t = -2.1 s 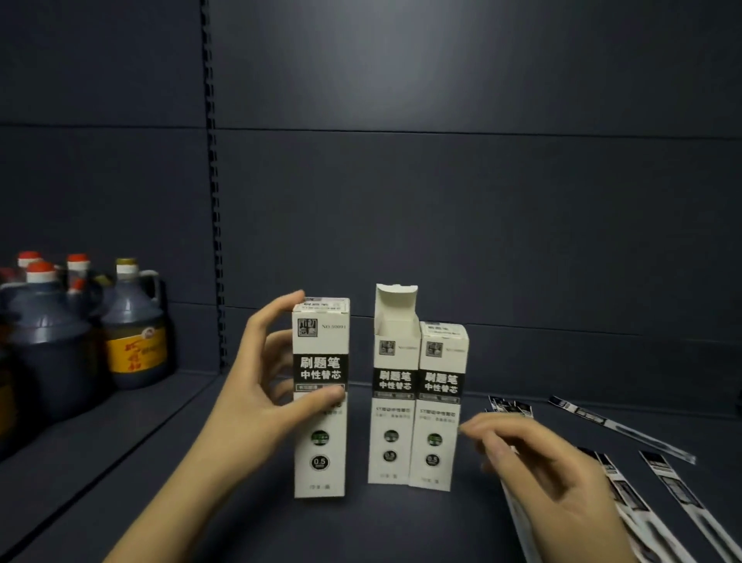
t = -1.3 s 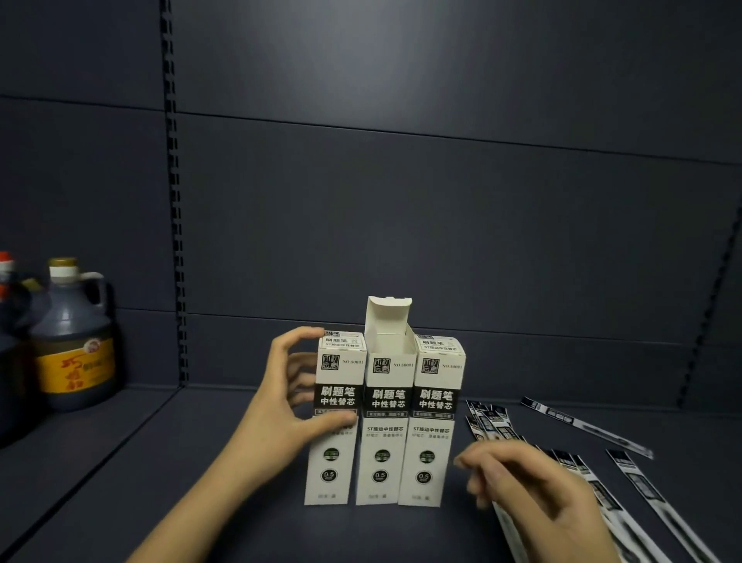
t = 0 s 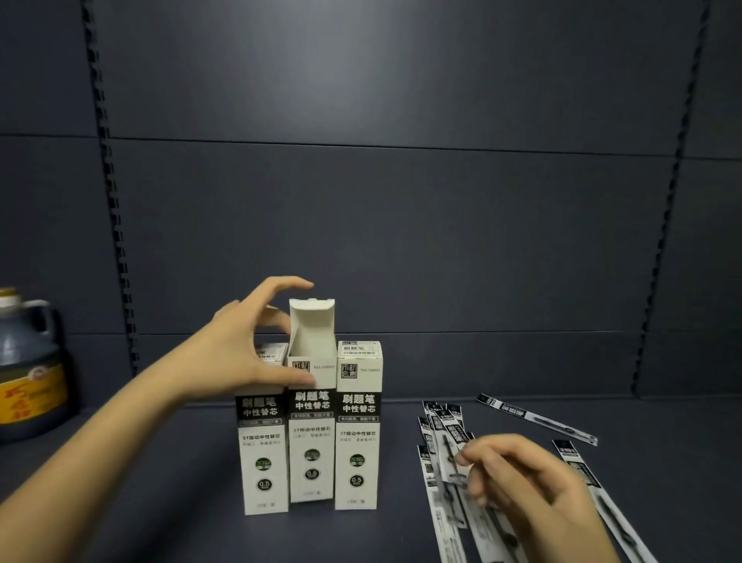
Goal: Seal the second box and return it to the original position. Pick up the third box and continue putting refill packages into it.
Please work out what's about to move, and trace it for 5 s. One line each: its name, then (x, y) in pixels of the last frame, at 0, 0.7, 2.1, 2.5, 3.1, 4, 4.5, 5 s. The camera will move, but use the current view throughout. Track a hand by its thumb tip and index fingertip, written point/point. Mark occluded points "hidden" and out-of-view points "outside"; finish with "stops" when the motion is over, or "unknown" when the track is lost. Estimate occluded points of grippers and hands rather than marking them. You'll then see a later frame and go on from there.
white pen refill box with open flap: (312, 418) (381, 524) outside outside outside (530, 553) (536, 561) (536, 560)
pen refill package: hidden hidden (582, 542) (538, 524) (539, 510) outside (740, 437) (639, 469)
left hand: (318, 385)/(319, 292) (383, 466)/(296, 330) outside/(604, 521) outside/(541, 448) outside/(479, 423) (586, 559)/(501, 431) outside/(511, 432) outside/(510, 427)
right hand: (492, 480)/(456, 458) outside/(544, 548) (598, 521)/(604, 534) (514, 488)/(533, 483) (541, 496)/(534, 477) outside (684, 433)/(710, 413) (633, 440)/(593, 405)

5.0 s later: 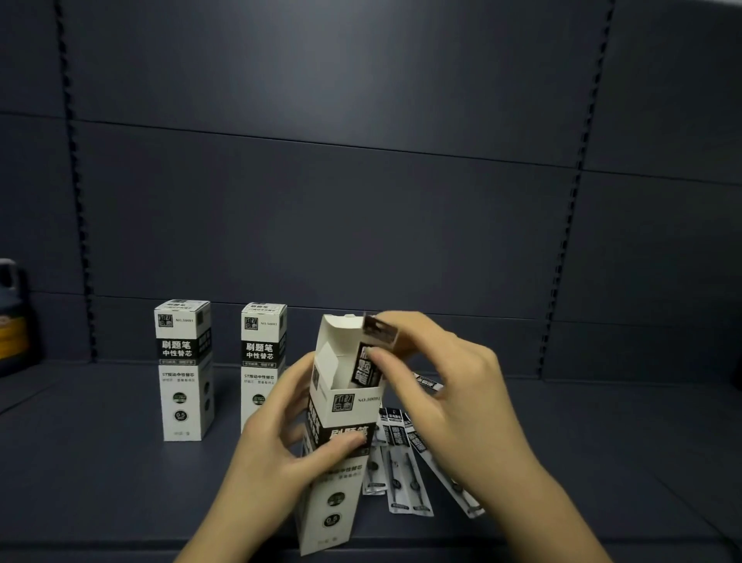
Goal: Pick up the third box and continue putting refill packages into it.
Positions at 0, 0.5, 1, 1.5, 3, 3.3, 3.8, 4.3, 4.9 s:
pen refill package: (414, 469) (414, 469) (414, 469) (411, 469) (455, 394) (470, 339) (461, 304) (408, 337) (383, 365)
left hand: (363, 450)/(339, 356) (373, 452)/(354, 359) (381, 451)/(351, 352) (378, 449)/(347, 354) (382, 456)/(357, 360) (391, 454)/(360, 355) (383, 450)/(366, 360) (379, 448)/(354, 355) (376, 445)/(352, 353)
right hand: (373, 346)/(362, 327) (350, 368)/(355, 403) (388, 365)/(363, 368) (397, 426)/(400, 419) (428, 359)/(436, 354) (453, 302)/(481, 298) (464, 261)/(516, 283) (394, 322)/(385, 338) (377, 352)/(358, 338)

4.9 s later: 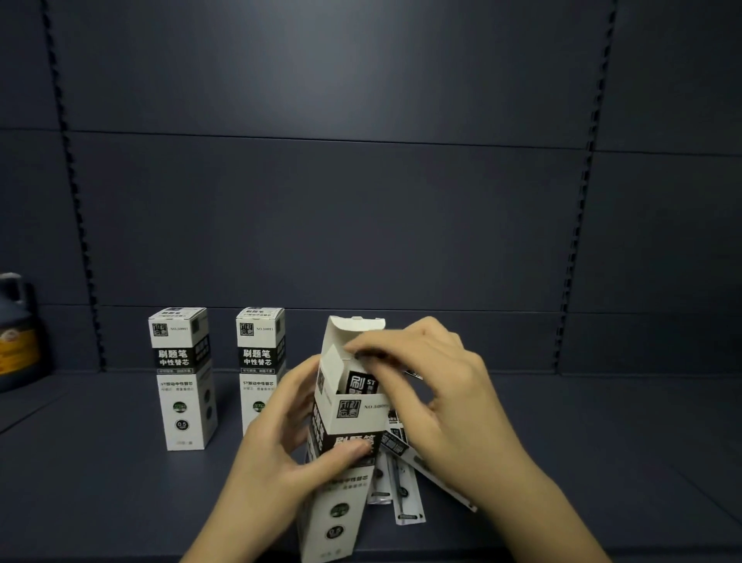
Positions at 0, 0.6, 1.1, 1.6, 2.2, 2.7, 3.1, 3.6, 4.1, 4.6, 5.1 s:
pen refill package: (422, 467) (422, 467) (419, 462) (438, 389) (404, 291) (397, 332) (388, 338) hidden hidden hidden hidden
pen refill package: (491, 471) (491, 471) (491, 471) (491, 471) (491, 471) (491, 471) (491, 471) (491, 471) (491, 471) (491, 471) (476, 448)
left hand: (372, 458)/(346, 359) (373, 453)/(351, 359) (372, 451)/(344, 357) (367, 446)/(338, 357) (378, 449)/(345, 357) (381, 446)/(362, 357) (373, 441)/(347, 353) (377, 455)/(351, 363) (384, 462)/(348, 363) (380, 457)/(338, 359) (372, 457)/(348, 361)
right hand: (367, 360)/(347, 345) (406, 406)/(344, 380) (415, 455)/(420, 447) (444, 401)/(455, 410) (379, 324)/(389, 330) (390, 319)/(416, 367) (364, 345)/(369, 338) (355, 369)/(355, 384) (341, 370)/(345, 386) (445, 377)/(437, 361) (459, 453)/(477, 422)

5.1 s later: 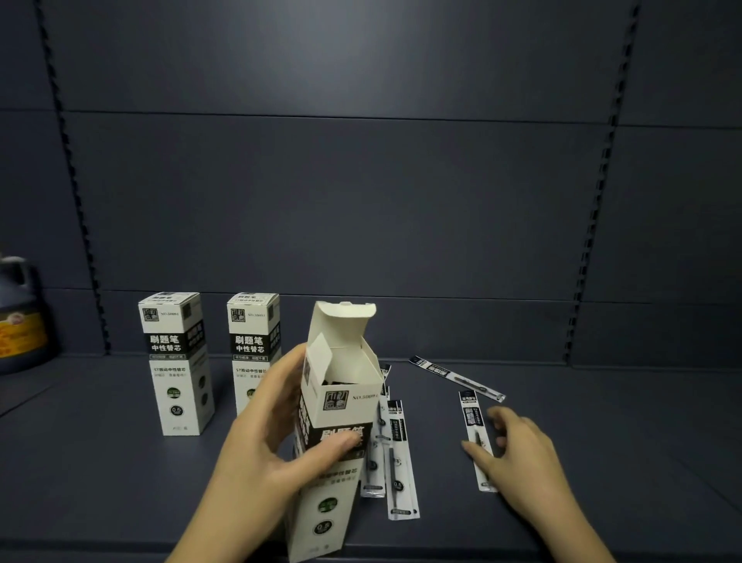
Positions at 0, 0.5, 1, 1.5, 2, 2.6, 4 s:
pen refill package: (477, 441) (466, 420) (468, 401) (444, 387) (468, 244) (417, 315) (362, 363)
left hand: (357, 452)/(334, 349) (361, 456)/(324, 346) (361, 453)/(337, 349) (368, 451)/(349, 349) (379, 454)/(358, 347) (373, 453)/(350, 349) (371, 460)/(348, 356)
right hand: (459, 446)/(480, 414) (486, 448)/(478, 412) (457, 426)/(461, 413) (434, 432)/(428, 401) (451, 304)/(457, 285) (430, 313)/(408, 351) (347, 370)/(350, 373)

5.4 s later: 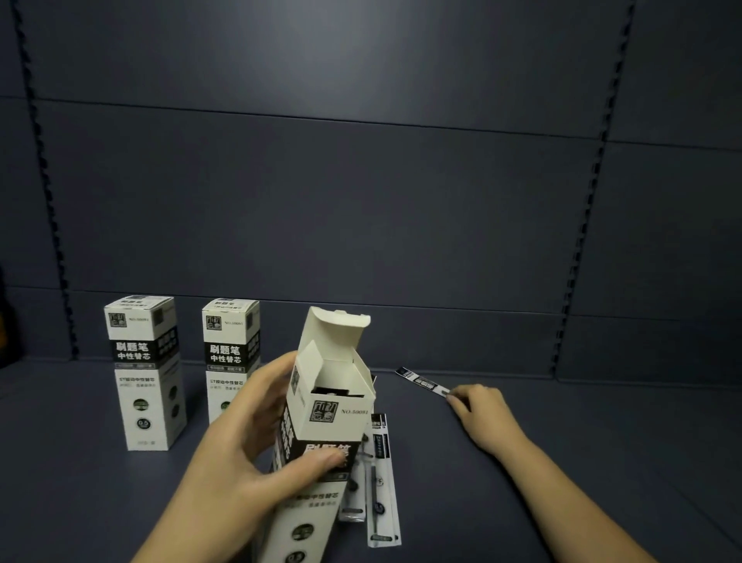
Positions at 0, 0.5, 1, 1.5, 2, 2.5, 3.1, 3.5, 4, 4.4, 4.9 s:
white pen refill box with open flap: (318, 453) (310, 462) (314, 474) (316, 471) (314, 465) (312, 458) (312, 455) (312, 452) (316, 467) (302, 456) (292, 453)
pen refill package: (438, 389) (442, 398) (447, 357) (456, 292) (400, 349) (370, 371) (327, 384) (327, 378) (326, 381) (325, 383) (312, 379)
left hand: (352, 478)/(325, 358) (342, 477)/(332, 367) (353, 491)/(340, 375) (357, 483)/(341, 369) (355, 476)/(337, 367) (352, 473)/(336, 368) (351, 464)/(336, 361) (349, 463)/(337, 362) (356, 481)/(344, 367) (341, 469)/(326, 362) (330, 466)/(315, 364)
right hand: (448, 397)/(448, 405) (460, 409)/(444, 399) (425, 372)/(434, 370) (402, 333)/(409, 325) (371, 357)/(360, 363) (366, 361)/(354, 341) (338, 375)/(338, 410) (323, 377)/(343, 379) (331, 393)/(354, 437) (347, 368)/(321, 370) (360, 425)/(374, 430)

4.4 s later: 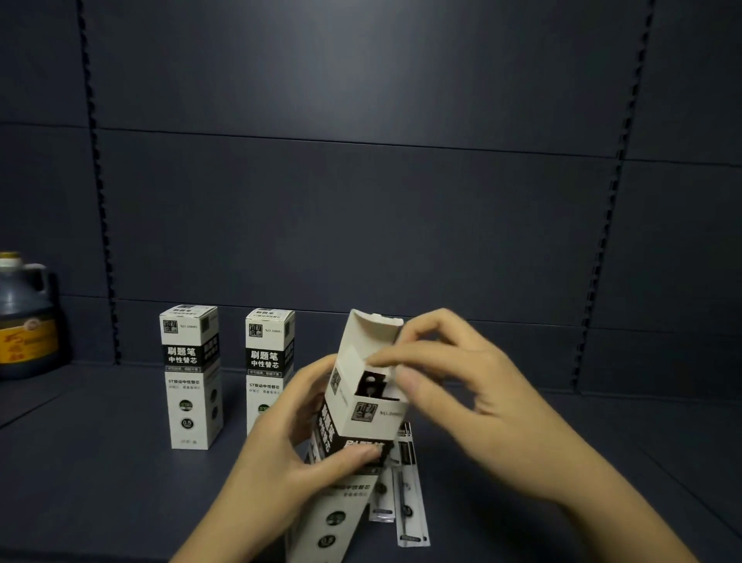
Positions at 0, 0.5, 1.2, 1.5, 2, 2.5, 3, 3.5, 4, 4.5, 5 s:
white pen refill box with open flap: (350, 449) (342, 446) (341, 441) (343, 439) (344, 441) (343, 441) (339, 441) (342, 448) (338, 447) stops
pen refill package: (371, 384) (359, 380) (358, 378) (358, 378) (360, 382) (357, 379) (353, 376) (358, 382) (352, 381) (355, 381) (348, 379)
pen refill package: hidden (393, 427) (413, 405) (435, 379) (434, 269) (381, 335) (384, 363) (376, 391) (370, 386) (372, 387) (364, 385)
small stack of pen refill packages: (408, 488) (408, 488) (445, 488) (426, 489) (426, 489) (426, 489) (426, 489) (426, 489) (433, 492) (435, 480) (445, 435)
left hand: (384, 463)/(370, 366) (374, 460)/(360, 367) (370, 459)/(357, 367) (368, 455)/(353, 364) (371, 458)/(354, 362) (371, 453)/(352, 359) (370, 455)/(354, 362) (374, 460)/(358, 364) (368, 461)/(352, 366) stops
right hand: (393, 370)/(368, 372) (388, 430)/(401, 436) (428, 426)/(417, 411) (423, 391)/(426, 396) (386, 310)/(408, 288) (369, 333)/(369, 370) (365, 372)/(367, 383) (435, 373)/(412, 365) (405, 494)/(427, 464) (414, 472)/(433, 456) (436, 457)/(440, 440)

